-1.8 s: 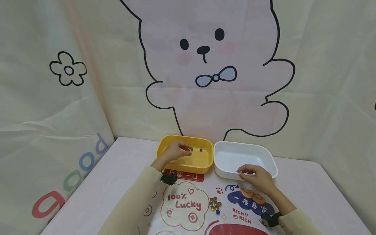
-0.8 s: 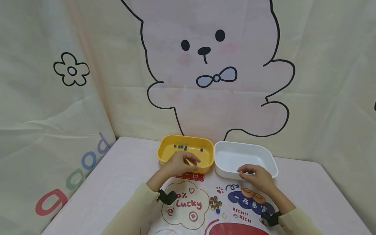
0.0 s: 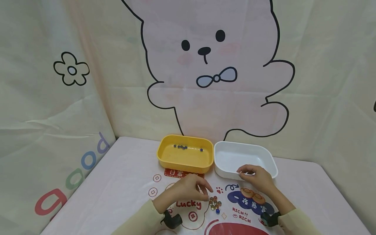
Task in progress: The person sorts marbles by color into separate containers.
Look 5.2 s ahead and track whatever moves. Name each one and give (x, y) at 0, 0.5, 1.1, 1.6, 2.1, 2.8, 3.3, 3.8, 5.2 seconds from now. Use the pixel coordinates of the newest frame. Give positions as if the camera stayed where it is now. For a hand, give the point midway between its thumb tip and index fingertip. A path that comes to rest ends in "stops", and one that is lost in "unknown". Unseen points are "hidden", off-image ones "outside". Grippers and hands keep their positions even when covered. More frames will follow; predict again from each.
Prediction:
blue glass marble: (218, 211) (218, 211) (218, 211) (218, 211) (218, 211) (219, 211) (218, 209) (217, 200) (200, 155)
left hand: (213, 198) (220, 210) (223, 213) (222, 212) (222, 213) (222, 215) (222, 212) (221, 204) (203, 158)

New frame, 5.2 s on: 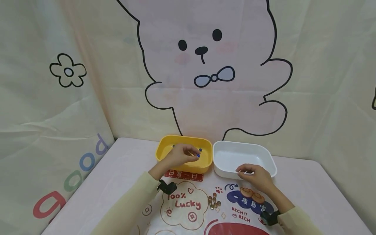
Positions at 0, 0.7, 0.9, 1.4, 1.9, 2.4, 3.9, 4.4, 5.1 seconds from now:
blue glass marble: (199, 155) (192, 151) (190, 152) (188, 153) (187, 155) (188, 156) (192, 149) stops
left hand: (202, 158) (195, 154) (193, 154) (191, 155) (190, 157) (189, 156) (185, 163) stops

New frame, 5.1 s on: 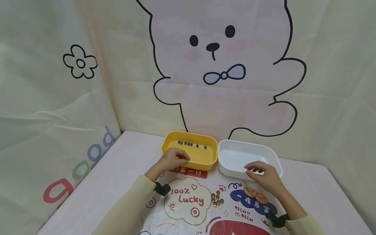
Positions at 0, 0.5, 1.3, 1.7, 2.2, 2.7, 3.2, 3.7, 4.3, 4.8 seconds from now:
pale amber glass marble: (222, 201) (222, 201) (222, 201) (222, 201) (222, 201) (222, 201) (222, 202) (223, 201) (229, 187) (234, 175)
right hand: (249, 171) (244, 179) (228, 201) (226, 203) (225, 204) (225, 204) (224, 205) (225, 204) (232, 188) (237, 177)

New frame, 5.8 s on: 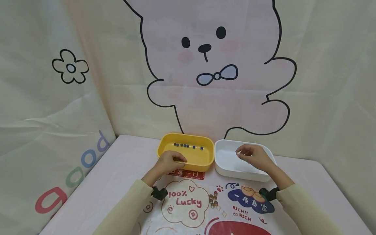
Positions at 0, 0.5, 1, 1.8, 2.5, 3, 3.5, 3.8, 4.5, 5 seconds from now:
right hand: (241, 155) (239, 154) (238, 156) (238, 160) (237, 159) (238, 158) (239, 160) (239, 162) (228, 179) (222, 188)

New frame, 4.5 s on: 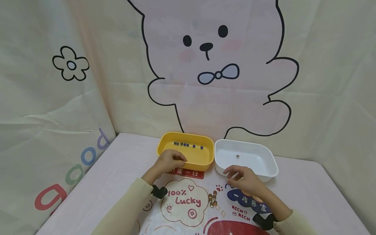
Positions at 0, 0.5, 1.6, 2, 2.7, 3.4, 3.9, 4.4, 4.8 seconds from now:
reddish amber glass marble: (215, 193) (215, 193) (215, 192) (215, 193) (215, 192) (220, 182) (227, 171) (234, 162) (236, 156)
right hand: (228, 179) (221, 188) (218, 194) (218, 195) (219, 194) (222, 185) (229, 173) (236, 163) (239, 157)

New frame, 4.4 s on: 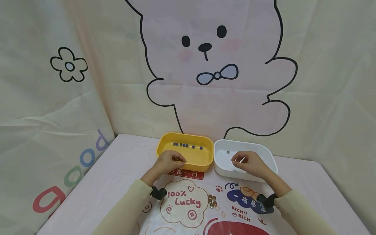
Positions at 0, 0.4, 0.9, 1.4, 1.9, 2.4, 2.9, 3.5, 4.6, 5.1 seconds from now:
right hand: (236, 163) (238, 158) (237, 158) (238, 161) (238, 160) (239, 155) (239, 157) (236, 165) (224, 184) (220, 194)

